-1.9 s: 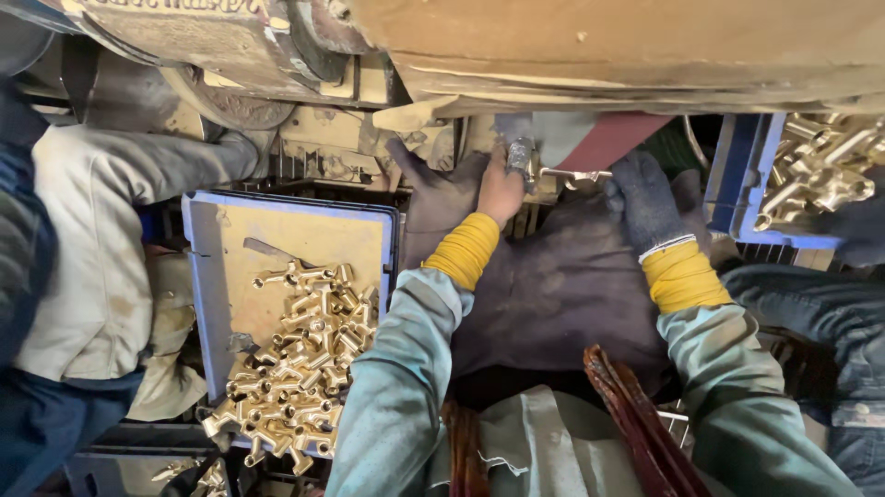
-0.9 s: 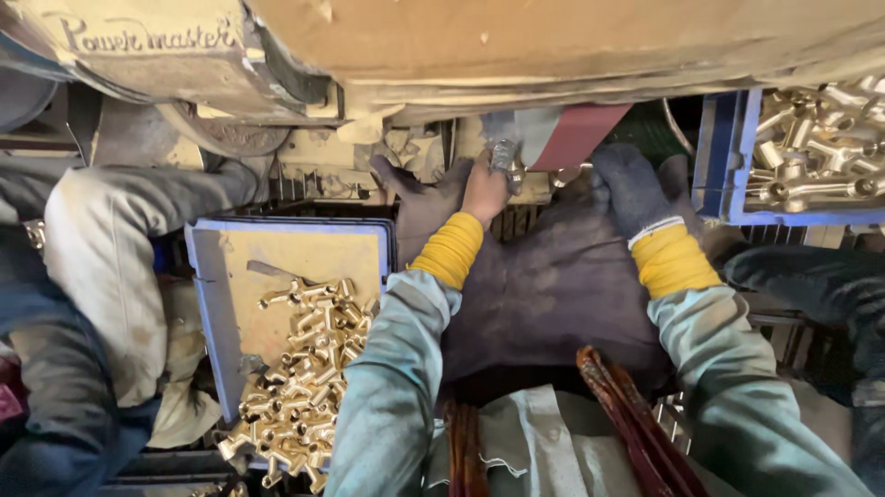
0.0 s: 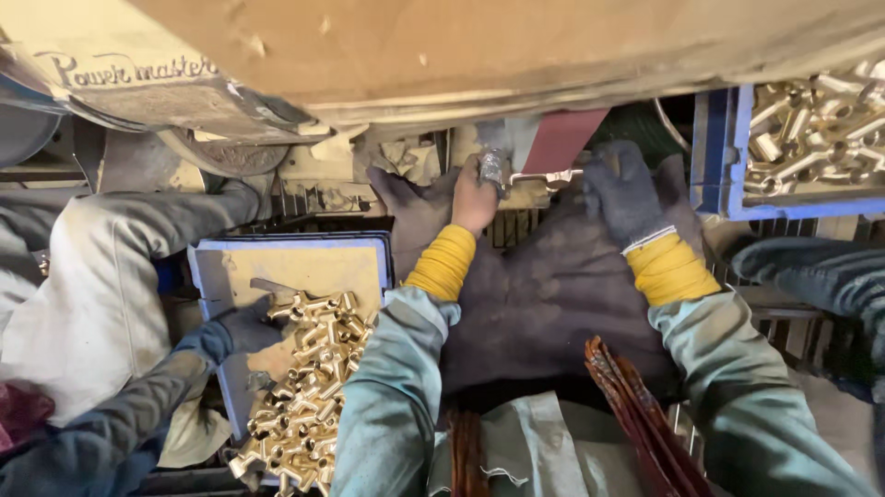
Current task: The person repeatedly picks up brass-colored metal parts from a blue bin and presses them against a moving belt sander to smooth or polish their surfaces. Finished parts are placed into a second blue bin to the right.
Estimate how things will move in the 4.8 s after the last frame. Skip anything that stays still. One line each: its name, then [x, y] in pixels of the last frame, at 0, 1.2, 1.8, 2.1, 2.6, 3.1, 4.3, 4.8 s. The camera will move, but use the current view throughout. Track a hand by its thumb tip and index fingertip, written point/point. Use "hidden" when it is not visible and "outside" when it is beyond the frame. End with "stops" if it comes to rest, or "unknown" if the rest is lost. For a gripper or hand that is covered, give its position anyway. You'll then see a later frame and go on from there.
brass cross-shaped tap body: [553, 177] [488, 181] [483, 173] [491, 182] [486, 171] [488, 171] [561, 171] [564, 174]
left hand: [487, 176]/[488, 154] [451, 191]/[436, 166] [431, 168]/[438, 174] [446, 190]/[439, 169] [435, 177]/[438, 165] [436, 177]/[432, 161] [486, 174]/[485, 142] [500, 178]/[496, 152]
right hand: [592, 166]/[598, 159] [534, 180]/[552, 148] [523, 181]/[519, 177] [536, 196]/[557, 151] [526, 174]/[529, 168] [526, 174]/[528, 181] [603, 165]/[596, 166] [603, 159]/[600, 153]

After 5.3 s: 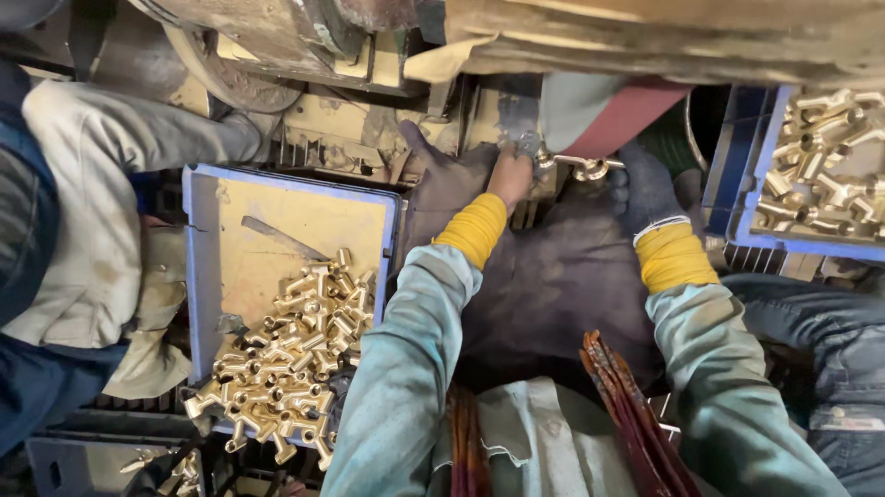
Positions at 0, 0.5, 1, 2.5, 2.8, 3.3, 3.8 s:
brass cross-shaped tap body: [592, 167] [590, 170] [594, 176] [510, 165] stops
left hand: [526, 156]/[528, 142] [516, 163]/[521, 138] [515, 170]/[521, 140] [460, 167]/[451, 140] [455, 154]/[455, 133] [446, 137]/[446, 152] [446, 154]/[451, 137]
right hand: [618, 147]/[616, 143] [620, 175]/[635, 157] [621, 180]/[639, 164] [542, 178]/[581, 139] [541, 177]/[563, 142] [544, 175]/[541, 168] [548, 167]/[559, 147]

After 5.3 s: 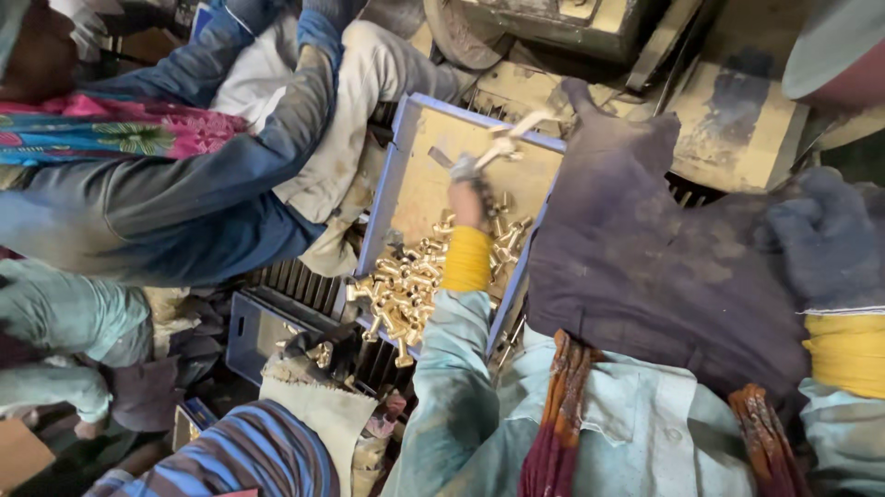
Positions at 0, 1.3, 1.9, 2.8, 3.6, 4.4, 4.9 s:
brass cross-shaped tap body: [503, 142] [482, 186] stops
left hand: [467, 162]/[474, 159] [636, 221]/[652, 218] outside outside [739, 335]/[785, 303] [511, 294]/[493, 274] [513, 333]/[501, 304]
right hand: [774, 211]/[791, 193] outside outside outside unknown

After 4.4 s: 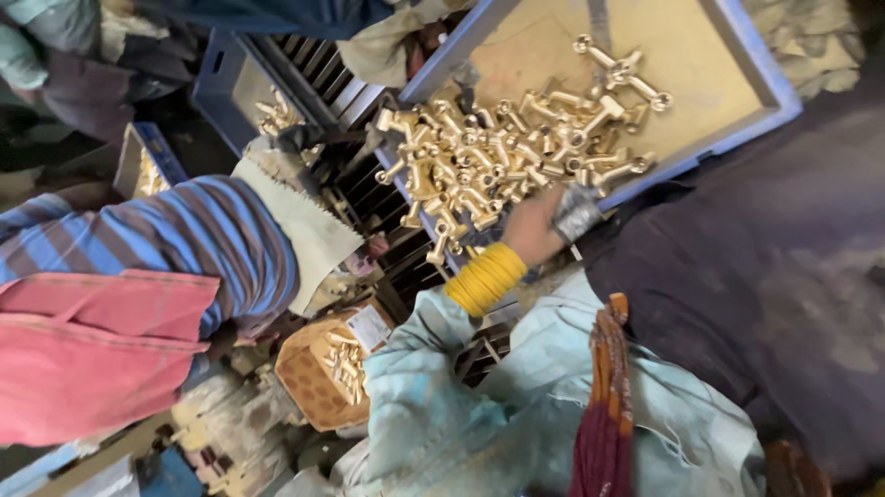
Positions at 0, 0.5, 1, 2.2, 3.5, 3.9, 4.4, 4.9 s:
brass cross-shaped tap body: [621, 72] [621, 72] [621, 72] [634, 73] [684, 29] stops
brass cross-shaped tap body: hidden hidden hidden hidden hidden [598, 99] [672, 74] outside
left hand: [577, 225]/[568, 190] [544, 254]/[549, 218] [524, 169]/[518, 132] [634, 68]/[603, 22] [567, 119]/[556, 91] [590, 121]/[575, 94] [651, 73]/[656, 55] outside

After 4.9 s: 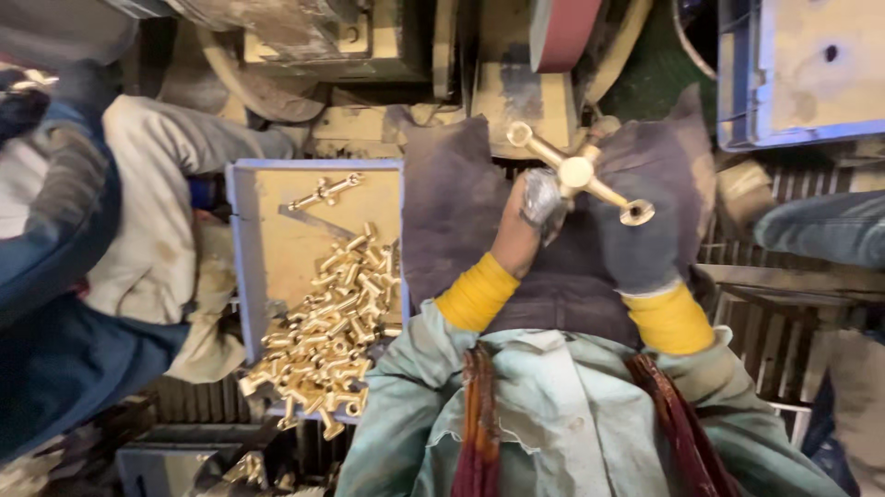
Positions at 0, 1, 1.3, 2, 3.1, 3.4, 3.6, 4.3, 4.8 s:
brass cross-shaped tap body: [577, 173] [593, 114] [584, 100] [594, 99] [591, 103] [566, 120] [558, 109] [550, 105] [524, 116]
left hand: [543, 185]/[554, 180] [520, 122]/[520, 93] [512, 117]/[516, 90] [525, 114]/[521, 83] [513, 119]/[511, 84] [503, 128]/[505, 124] [488, 114]/[497, 114] [482, 104]/[493, 106] [473, 122]/[476, 117]
right hand: [597, 193]/[606, 170] [634, 110]/[634, 95] [618, 83]/[613, 86] [624, 85]/[632, 69] [626, 98]/[637, 75] [602, 113]/[601, 98] [595, 95]/[591, 101] [592, 85]/[589, 99] [570, 124]/[579, 89]

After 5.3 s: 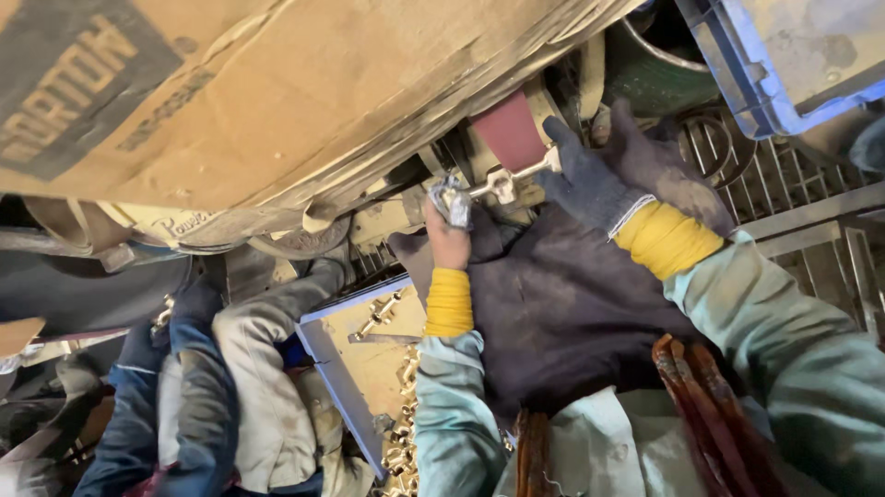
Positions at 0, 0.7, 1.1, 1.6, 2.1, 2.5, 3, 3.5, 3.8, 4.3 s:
brass cross-shaped tap body: [501, 184] [499, 176] [517, 193] [507, 170] [515, 171] [510, 177] [585, 205] [584, 138] stops
left hand: [461, 204]/[445, 183] [457, 188]/[464, 181] [476, 208]/[459, 189] [469, 190]/[473, 182] [476, 194]/[480, 196] [475, 197]/[460, 176] [510, 226]/[505, 192] [522, 170]/[508, 144] [527, 169]/[516, 149] [532, 155]/[531, 140]
right hand: [539, 174]/[551, 117] [526, 164]/[527, 164] [553, 187]/[562, 138] [535, 162]/[535, 159] [534, 159]/[537, 132] [541, 171]/[549, 120] [624, 193]/[611, 172] [609, 124]/[608, 117] [611, 118]/[606, 112] [600, 99]/[603, 111]

